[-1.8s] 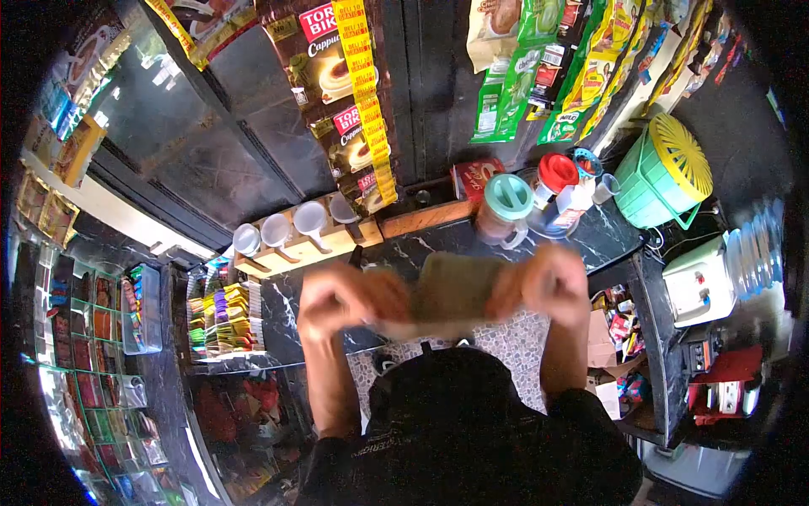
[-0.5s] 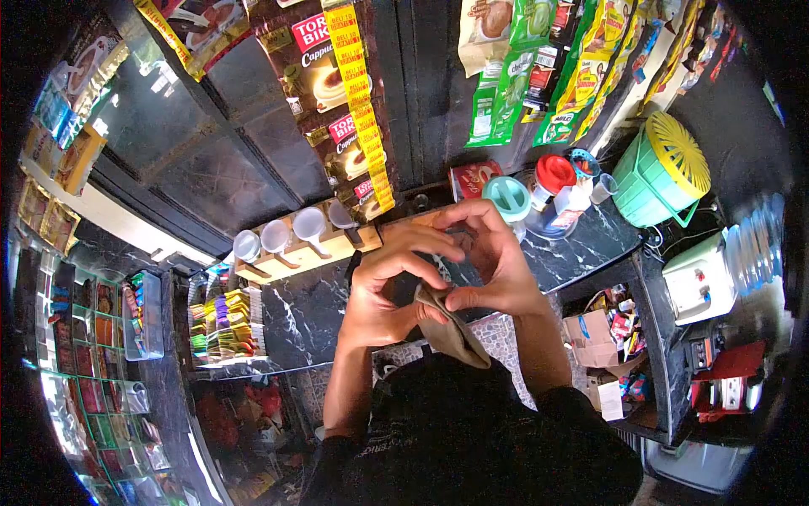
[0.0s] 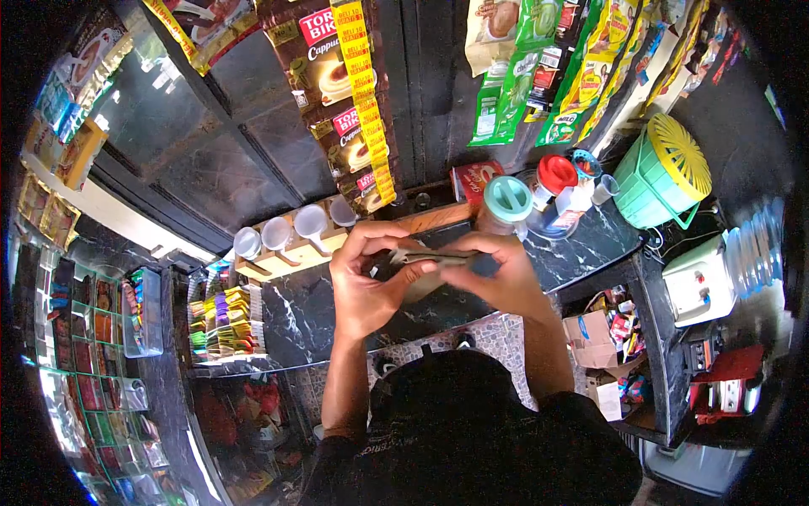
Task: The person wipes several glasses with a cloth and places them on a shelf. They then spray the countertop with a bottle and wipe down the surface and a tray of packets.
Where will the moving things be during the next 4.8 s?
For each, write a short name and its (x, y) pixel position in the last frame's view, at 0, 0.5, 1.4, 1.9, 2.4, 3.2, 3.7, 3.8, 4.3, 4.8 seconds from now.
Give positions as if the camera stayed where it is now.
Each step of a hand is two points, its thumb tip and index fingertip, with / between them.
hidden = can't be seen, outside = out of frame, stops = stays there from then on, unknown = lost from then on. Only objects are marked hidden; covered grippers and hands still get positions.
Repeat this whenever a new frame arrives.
olive-grey cloth: (423, 267) (440, 280) (432, 290) (433, 308) (426, 294) (441, 304) (339, 345) (323, 355) (274, 368) (250, 376)
clear spray bottle with black trigger: hidden (361, 275) (361, 275) (361, 275) (361, 275) (361, 275) (361, 275) (361, 275) (345, 300) (338, 350)
left hand: (427, 265)/(405, 232) (387, 296)/(419, 244) (427, 289)/(424, 270) (413, 294)/(420, 273) (395, 293)/(417, 259) (428, 297)/(433, 290) (329, 351)/(332, 335) (310, 361)/(315, 345) (266, 379)/(267, 364) (245, 389)/(247, 375)
right hand: (448, 277)/(448, 250) (449, 266)/(448, 252) (440, 283)/(440, 283) (459, 285)/(446, 282) (474, 272)/(443, 265) (453, 295)/(447, 294) (359, 295)/(374, 254) (345, 290)/(362, 251) (339, 276)/(345, 267) (313, 334)/(318, 337)

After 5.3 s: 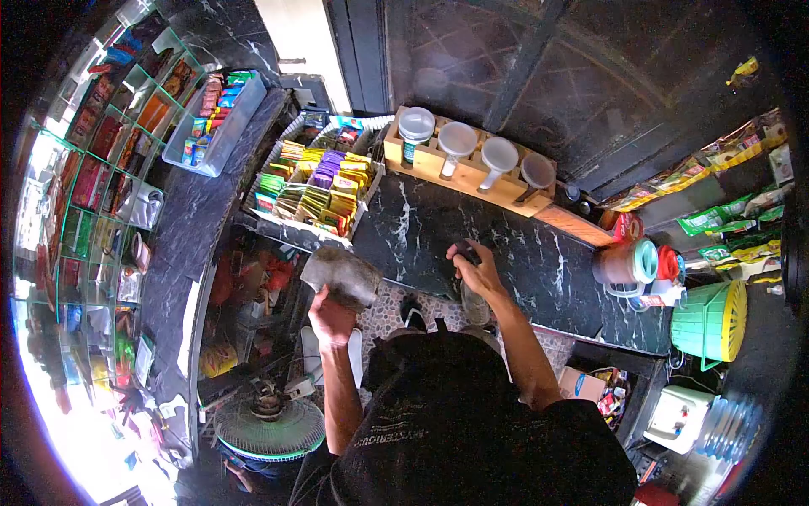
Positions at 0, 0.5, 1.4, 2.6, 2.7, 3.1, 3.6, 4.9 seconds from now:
olive-grey cloth: (341, 276) (333, 283) (377, 286) (487, 303) (490, 306) (486, 330) (466, 337) (405, 282)
clear spray bottle with black trigger: (471, 288) (449, 286) (503, 331) (587, 384) (589, 383) (595, 368) (586, 357) (539, 383)
left hand: (324, 289)/(333, 273) (320, 293)/(328, 278) (364, 298)/(369, 279) (475, 310)/(480, 289) (478, 314)/(483, 292) (473, 339)/(478, 317) (452, 349)/(457, 329) (386, 286)/(402, 273)
right hand: (453, 250)/(453, 254) (429, 270)/(431, 273) (488, 323)/(491, 307) (596, 361)/(595, 355) (601, 359)/(599, 354) (602, 342)/(601, 338) (586, 325)/(583, 325) (543, 361)/(541, 352)

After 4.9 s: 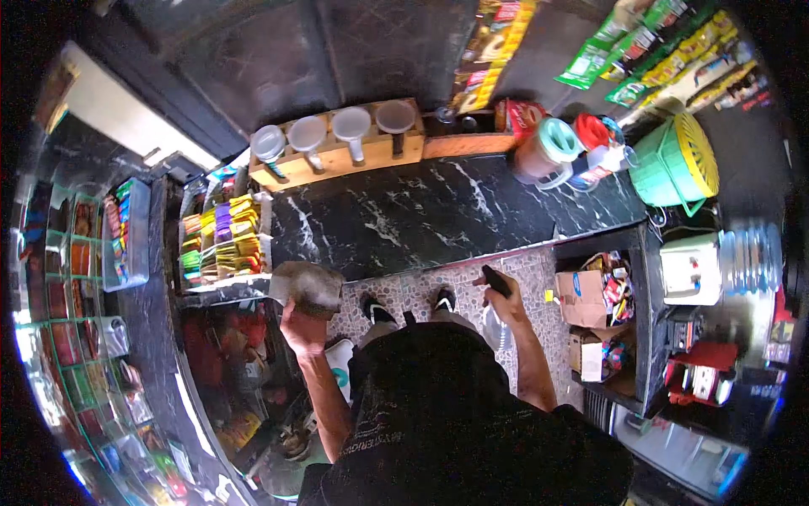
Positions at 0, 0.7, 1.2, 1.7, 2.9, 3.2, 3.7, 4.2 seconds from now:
olive-grey cloth: (306, 287) (379, 263) (410, 269) (417, 273) (516, 221) (537, 224) (547, 244) (585, 232)
clear spray bottle with black trigger: (497, 316) (569, 309) (562, 285) (555, 277) (623, 275) (619, 237) (591, 199) (585, 200)
left hand: (291, 300)/(299, 281) (361, 275)/(369, 252) (394, 283)/(396, 259) (402, 283)/(405, 260) (502, 221)/(509, 209) (528, 224)/(530, 211) (548, 247)/(534, 232) (587, 235)/(573, 219)
right hand: (488, 292)/(481, 285) (579, 275)/(574, 273) (563, 251)/(560, 251) (548, 248)/(544, 248) (635, 251)/(632, 245) (625, 222)/(630, 214) (596, 188)/(596, 183) (590, 209)/(596, 204)

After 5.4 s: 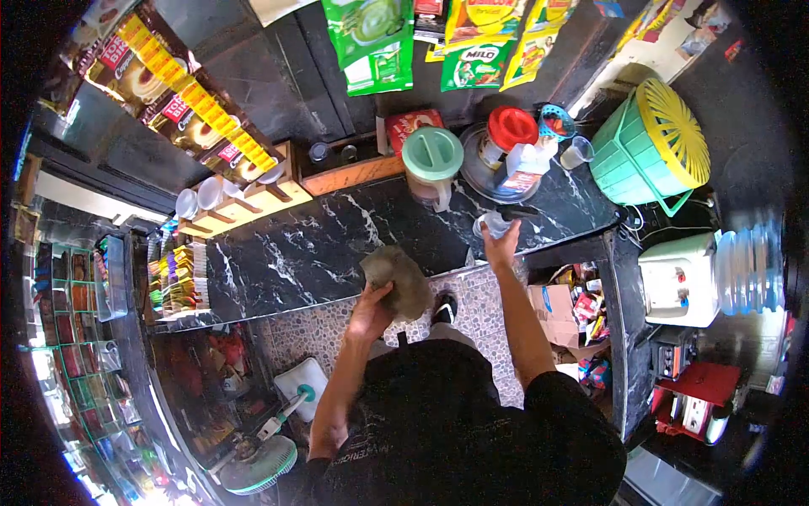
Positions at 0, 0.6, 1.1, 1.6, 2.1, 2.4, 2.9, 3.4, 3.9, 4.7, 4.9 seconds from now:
olive-grey cloth: (397, 281) (427, 281) (439, 235) (411, 238) (396, 225) (362, 209) (289, 228) (238, 245) (215, 263) (317, 265) (405, 232)
left hand: (390, 285)/(387, 264) (416, 285)/(415, 263) (299, 306)/(308, 303) (264, 302)/(274, 308) (277, 325)/(282, 332) (283, 328)/(287, 335) (271, 328)/(282, 333) (273, 346)/(287, 352) (248, 337)/(262, 345) (240, 337)/(257, 342) (239, 333)/(257, 337)
right hand: (483, 225)/(515, 217) (459, 265)/(422, 264) (439, 240)/(433, 239) (395, 231)/(409, 215) (378, 216)/(393, 201) (345, 200)/(357, 185) (272, 223)/(282, 207) (222, 242)/(231, 228) (206, 280)/(202, 266) (322, 249)/(321, 251) (399, 225)/(409, 218)

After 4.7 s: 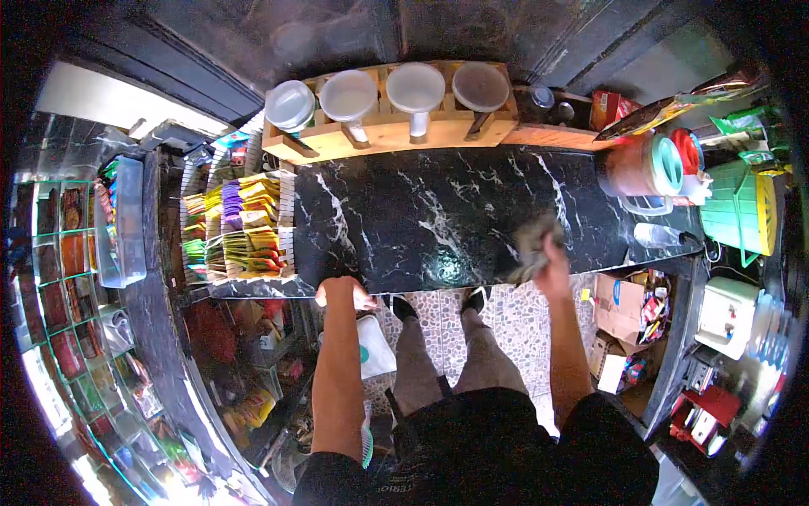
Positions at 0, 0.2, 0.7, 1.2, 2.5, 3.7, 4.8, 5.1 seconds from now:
olive-grey cloth: (533, 247) (595, 221) (546, 196) (353, 216) (510, 283) (552, 238) (602, 241) (584, 243)
left hand: (331, 310)/(354, 316) (333, 306)/(358, 311) (332, 305)/(357, 291) (326, 298)/(340, 268) (350, 278)/(367, 268) (387, 298)/(381, 298) (394, 305)/(380, 305) (391, 291)/(377, 294)
right hand: (554, 230)/(537, 228) (595, 213)/(599, 206) (521, 181)/(531, 163) (335, 227)/(330, 203) (513, 308)/(499, 285) (535, 237)/(545, 214) (593, 244)/(599, 232) (574, 251)/(581, 223)

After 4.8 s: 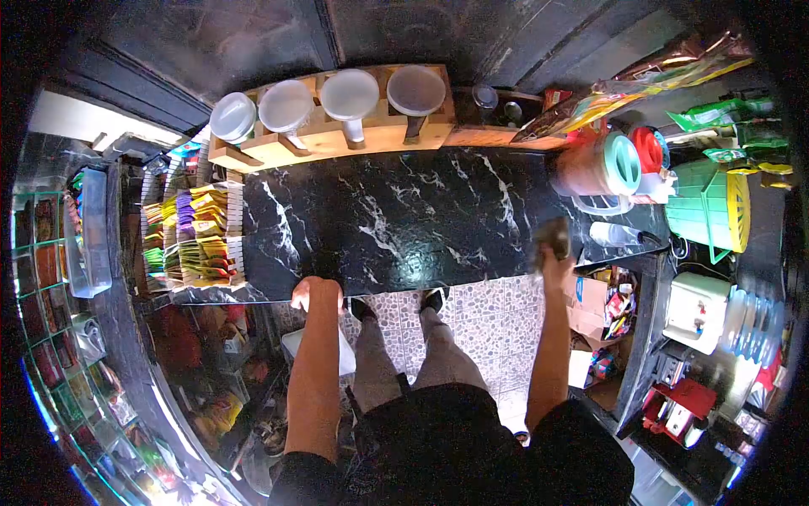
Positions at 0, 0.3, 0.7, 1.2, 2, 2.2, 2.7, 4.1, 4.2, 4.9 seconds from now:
olive-grey cloth: (551, 242) (532, 244) (414, 268) (412, 301) (407, 201) (338, 198) (263, 204) (244, 348) (224, 354) (174, 301)
left hand: (341, 309)/(328, 309) (336, 295)/(324, 299) (313, 285)/(317, 294) (291, 292)/(306, 277) (301, 299)/(306, 301) (290, 292)/(292, 295) (287, 302)/(297, 300) (248, 349)/(249, 334) (225, 352)/(228, 340) (181, 298)/(173, 296)
right hand: (542, 245)/(549, 233) (522, 253)/(529, 225) (405, 283)/(402, 253) (425, 301)/(419, 291) (384, 193)/(383, 160) (321, 202)/(315, 169) (247, 207)/(234, 182) (266, 364)/(241, 341) (251, 372)/(225, 349) (327, 339)/(320, 326)

